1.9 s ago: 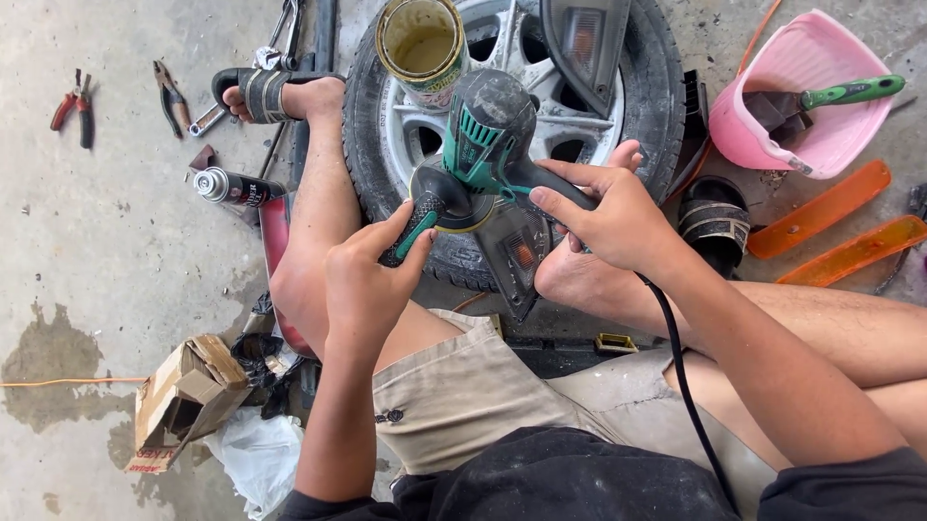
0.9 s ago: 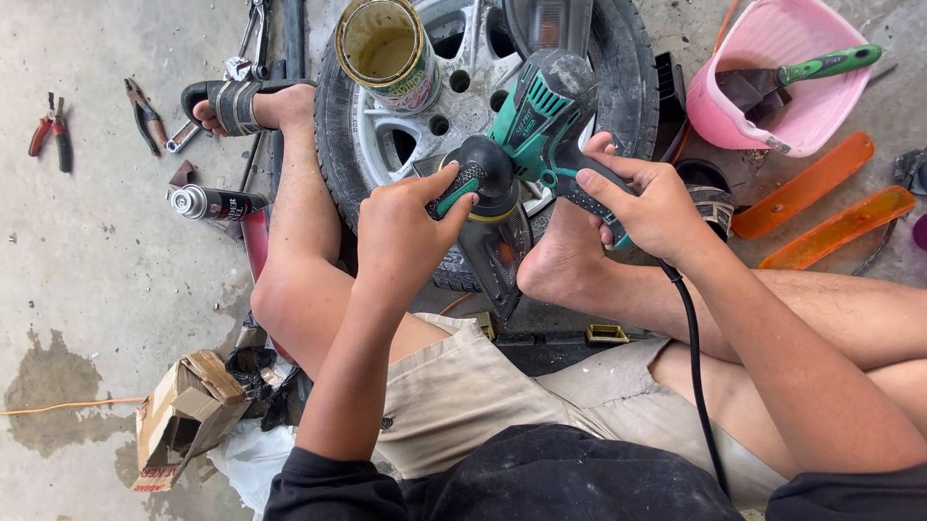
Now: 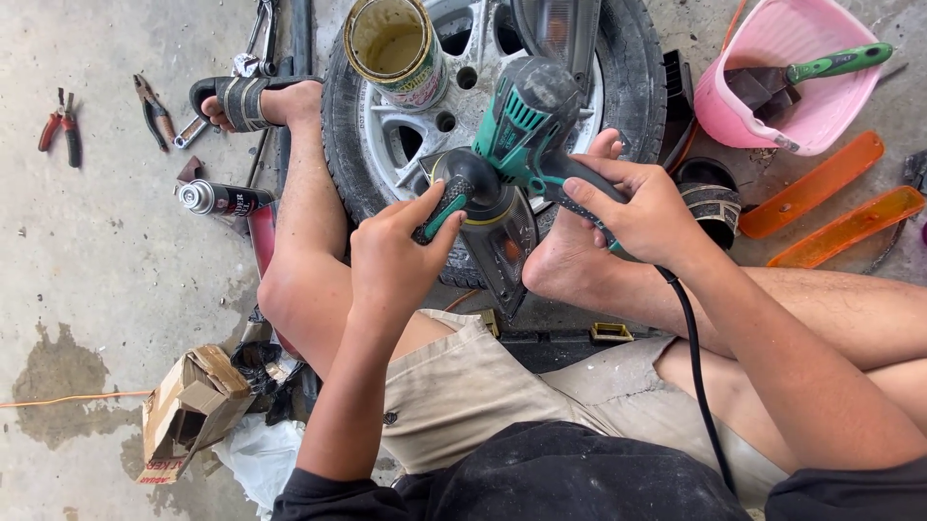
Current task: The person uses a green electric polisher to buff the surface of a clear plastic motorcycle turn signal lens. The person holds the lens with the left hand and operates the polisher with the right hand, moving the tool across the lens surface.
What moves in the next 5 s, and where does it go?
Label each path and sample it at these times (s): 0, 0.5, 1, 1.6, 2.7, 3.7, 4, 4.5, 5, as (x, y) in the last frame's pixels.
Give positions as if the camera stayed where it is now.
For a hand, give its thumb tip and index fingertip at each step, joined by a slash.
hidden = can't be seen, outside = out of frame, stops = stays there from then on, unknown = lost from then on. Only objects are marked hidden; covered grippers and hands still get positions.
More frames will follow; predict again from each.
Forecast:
green and black electric polisher: (514, 140) (469, 182) (496, 194) (532, 179) (549, 142) (507, 173) (500, 198) (487, 222) (492, 228)
left hand: (458, 215)/(443, 186) (427, 261)/(407, 230) (453, 271)/(435, 242) (480, 250)/(469, 222) (485, 203)/(477, 174) (454, 247)/(438, 221) (457, 272)/(438, 243) (449, 295)/(428, 269) (459, 303)/(439, 279)
right hand: (570, 189)/(565, 159) (533, 223)/(523, 188) (570, 222)/(555, 210) (590, 210)/(580, 242) (591, 175)/(590, 217) (564, 206)/(563, 233) (562, 227)/(556, 241) (543, 244)/(546, 261) (551, 242)/(559, 266)

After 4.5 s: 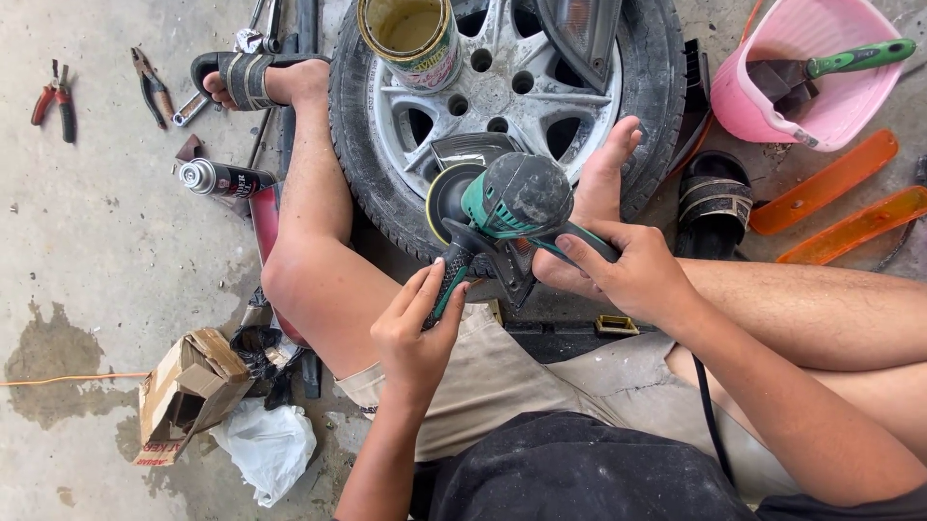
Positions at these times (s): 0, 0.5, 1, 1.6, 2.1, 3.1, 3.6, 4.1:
green and black electric polisher: (505, 210) (510, 216) (540, 194) (576, 158) (556, 137) (508, 192) (541, 190) (573, 166)
left hand: (463, 283)/(444, 257) (474, 293)/(455, 267) (497, 270)/(479, 242) (519, 221)/(508, 187) (487, 202)/(477, 168) (466, 270)/(445, 238) (494, 265)/(477, 235) (522, 227)/(508, 198)
right hand: (562, 234)/(563, 252) (570, 233)/(577, 258) (597, 216)/(599, 254) (622, 191)/(622, 252) (595, 180)/(600, 232) (563, 220)/(582, 266) (576, 229)/(606, 268) (599, 209)/(624, 254)

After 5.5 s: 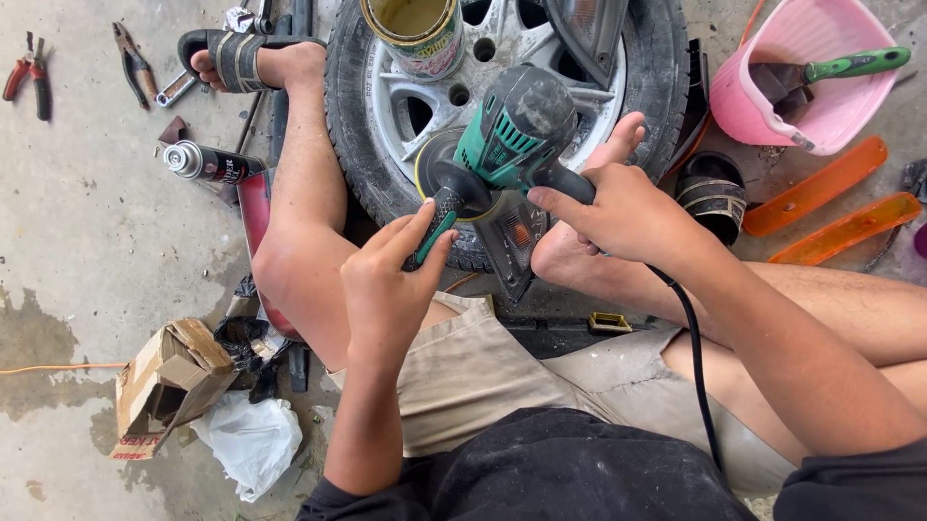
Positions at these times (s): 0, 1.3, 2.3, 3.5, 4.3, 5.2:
green and black electric polisher: (501, 149) (499, 136) (496, 68) (573, 159) (572, 163) (564, 128)
left hand: (452, 233)/(435, 203) (455, 223)/(436, 197) (444, 144)/(425, 117) (509, 225)/(507, 195) (511, 225)/(508, 197) (494, 194)/(486, 165)
right hand: (539, 192)/(580, 230) (538, 187)/(583, 218) (516, 99)/(596, 138) (591, 212)/(612, 255) (595, 217)/(616, 261) (581, 182)/(604, 227)

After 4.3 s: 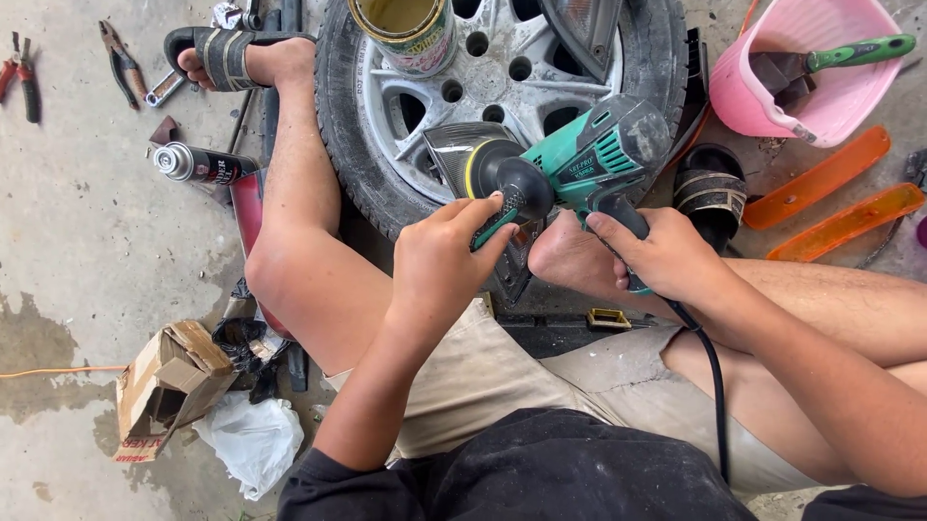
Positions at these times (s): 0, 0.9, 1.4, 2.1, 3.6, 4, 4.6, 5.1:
green and black electric polisher: (569, 162) (560, 127) (532, 98) (480, 103) (518, 219) (500, 167) (464, 84) (487, 51)
left hand: (507, 227)/(503, 199) (489, 196)/(480, 166) (463, 175)/(450, 145) (429, 190)/(408, 160) (482, 310)/(466, 282) (463, 265)/(442, 235) (424, 187)/(403, 157) (436, 144)/(419, 114)
right hand: (594, 217)/(616, 261) (578, 182)/(603, 228) (554, 152)/(590, 201) (520, 149)/(563, 182) (566, 265)/(591, 258) (543, 205)/(587, 227) (505, 128)/(555, 158) (511, 93)/(599, 110)

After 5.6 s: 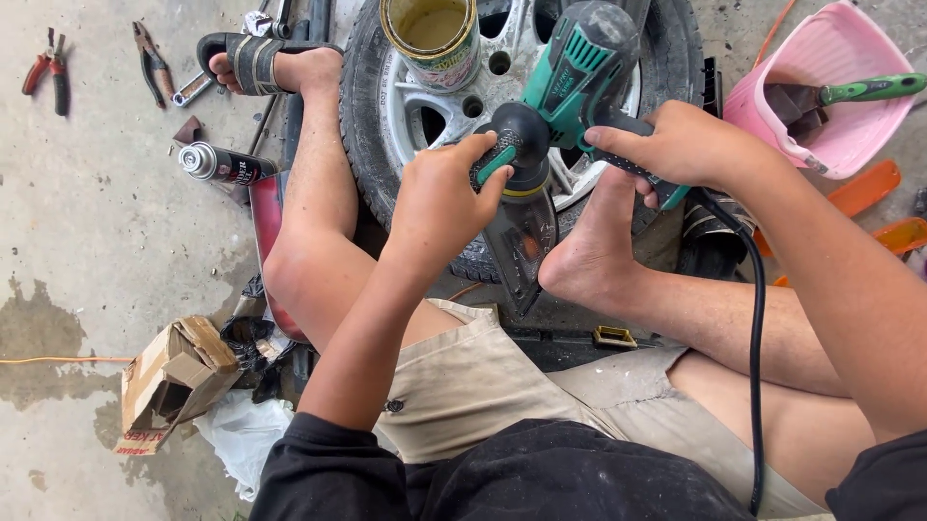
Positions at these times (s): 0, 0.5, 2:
green and black electric polisher: (563, 91) (551, 115) (587, 153)
left hand: (506, 171)/(492, 137) (484, 196)/(477, 163) (518, 229)/(516, 196)
right hand: (584, 136)/(639, 177) (576, 170)/(611, 209) (604, 204)/(631, 245)

